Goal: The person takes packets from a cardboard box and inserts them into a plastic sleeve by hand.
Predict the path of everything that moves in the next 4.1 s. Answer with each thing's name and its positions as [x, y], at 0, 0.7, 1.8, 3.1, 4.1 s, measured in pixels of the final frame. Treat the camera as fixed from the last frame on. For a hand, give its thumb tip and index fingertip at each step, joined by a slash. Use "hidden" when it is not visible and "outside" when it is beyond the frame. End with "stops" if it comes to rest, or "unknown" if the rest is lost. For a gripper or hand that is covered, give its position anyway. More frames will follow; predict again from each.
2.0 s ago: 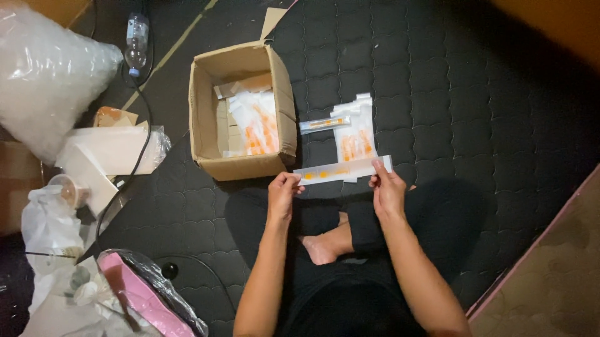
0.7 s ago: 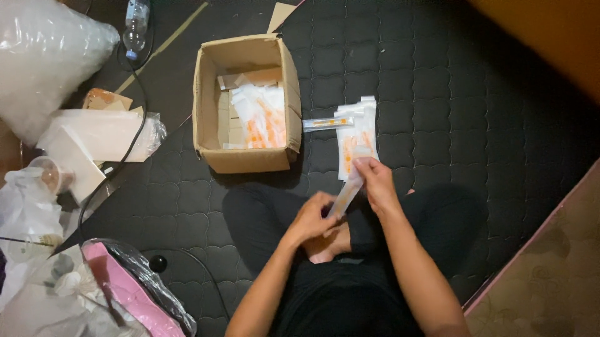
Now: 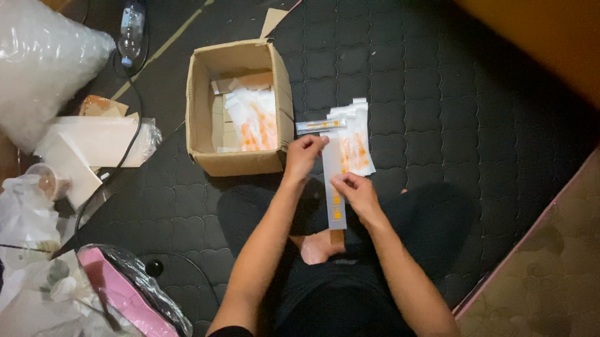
translucent plastic sleeve with orange print: [334, 182] [332, 171] [340, 193] [330, 171] [331, 171]
left hand: [327, 137]/[326, 144] [325, 128]/[323, 136] [340, 197]/[340, 204] [327, 122]/[324, 129] [329, 123]/[324, 130]
right hand: [331, 180]/[332, 183] [337, 208]/[335, 207] [341, 184]/[338, 189] [342, 207]/[331, 208] [340, 207]/[329, 209]

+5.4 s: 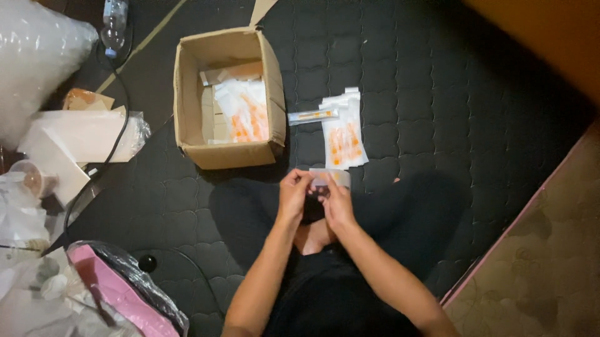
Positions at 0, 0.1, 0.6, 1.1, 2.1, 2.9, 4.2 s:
translucent plastic sleeve with orange print: [333, 178] [337, 174] [331, 166] [332, 164] [330, 163] [326, 175] [329, 162]
left hand: [312, 175]/[312, 177] [306, 173]/[305, 176] [287, 167]/[285, 169] [287, 166]/[286, 168] [285, 167]/[285, 167] [323, 164]/[323, 168] [323, 116]/[318, 129]
right hand: [325, 171]/[320, 180] [330, 167]/[328, 176] [367, 160]/[364, 161] [367, 158]/[363, 159] [366, 156]/[362, 156] [322, 171]/[318, 175] [336, 201]/[329, 206]

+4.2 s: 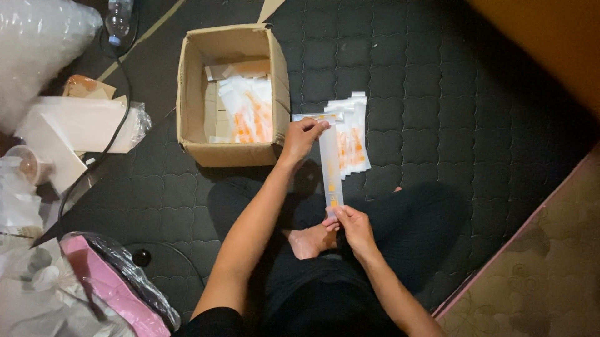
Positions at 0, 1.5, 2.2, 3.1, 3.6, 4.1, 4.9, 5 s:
translucent plastic sleeve with orange print: [331, 168] [342, 177] [332, 176] [328, 172] [330, 174] [341, 193] [327, 176] [328, 175]
left hand: [328, 122]/[322, 134] [299, 173]/[298, 170] [289, 177]/[290, 177] [285, 173]/[285, 174] [288, 178]/[288, 177] [322, 196]/[328, 179] [323, 127]/[319, 134] [324, 127]/[321, 135]
right hand: [336, 208]/[329, 212] [386, 184]/[379, 184] [351, 170]/[345, 172] [360, 166]/[355, 165] [362, 166]/[357, 164] [335, 176]/[338, 182] [328, 206]/[326, 210] [329, 206]/[327, 209]

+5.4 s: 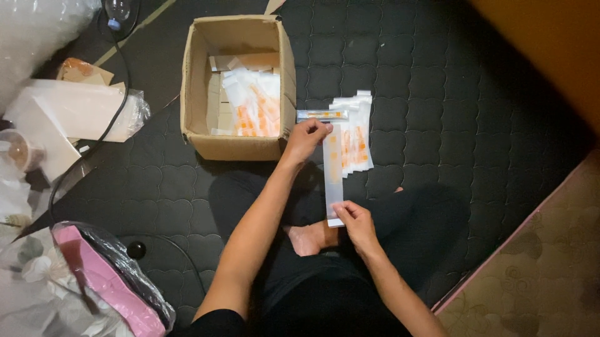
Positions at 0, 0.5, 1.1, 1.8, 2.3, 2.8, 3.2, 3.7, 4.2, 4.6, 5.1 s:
translucent plastic sleeve with orange print: [333, 174] [332, 176] [332, 184] [341, 189] [346, 171] [333, 165] [330, 157] [332, 156] [342, 150] [344, 165] [352, 155]
left hand: [330, 126]/[328, 133] [332, 128]/[330, 135] [325, 138]/[322, 146] [334, 176]/[331, 182] [338, 148]/[341, 147] [335, 115]/[329, 130] [329, 110]/[326, 121] [332, 110]/[330, 121] [349, 123]/[343, 136] [329, 120]/[328, 123] [313, 132]/[313, 132]
right hand: [335, 206]/[330, 209] [336, 213]/[330, 214] [338, 217]/[336, 221] [360, 198]/[338, 198] [352, 154]/[344, 154] [339, 176]/[331, 177] [338, 203]/[327, 205] [338, 203]/[329, 206] [342, 164]/[351, 149] [346, 161]/[346, 154] [356, 154]/[361, 144]

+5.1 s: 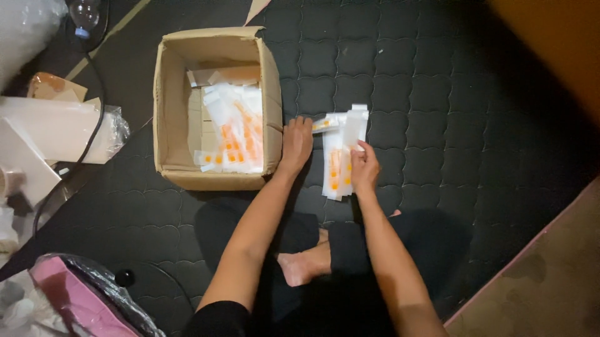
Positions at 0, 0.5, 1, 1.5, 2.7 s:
left hand: [308, 129]/[308, 130] [316, 132]/[316, 126] [241, 65]/[252, 55] [248, 100]/[250, 96] [320, 193]/[321, 185]
right hand: [354, 152]/[359, 142] [339, 152]/[348, 139] [377, 141]/[385, 141] [375, 140]/[385, 141] [303, 207]/[307, 210]

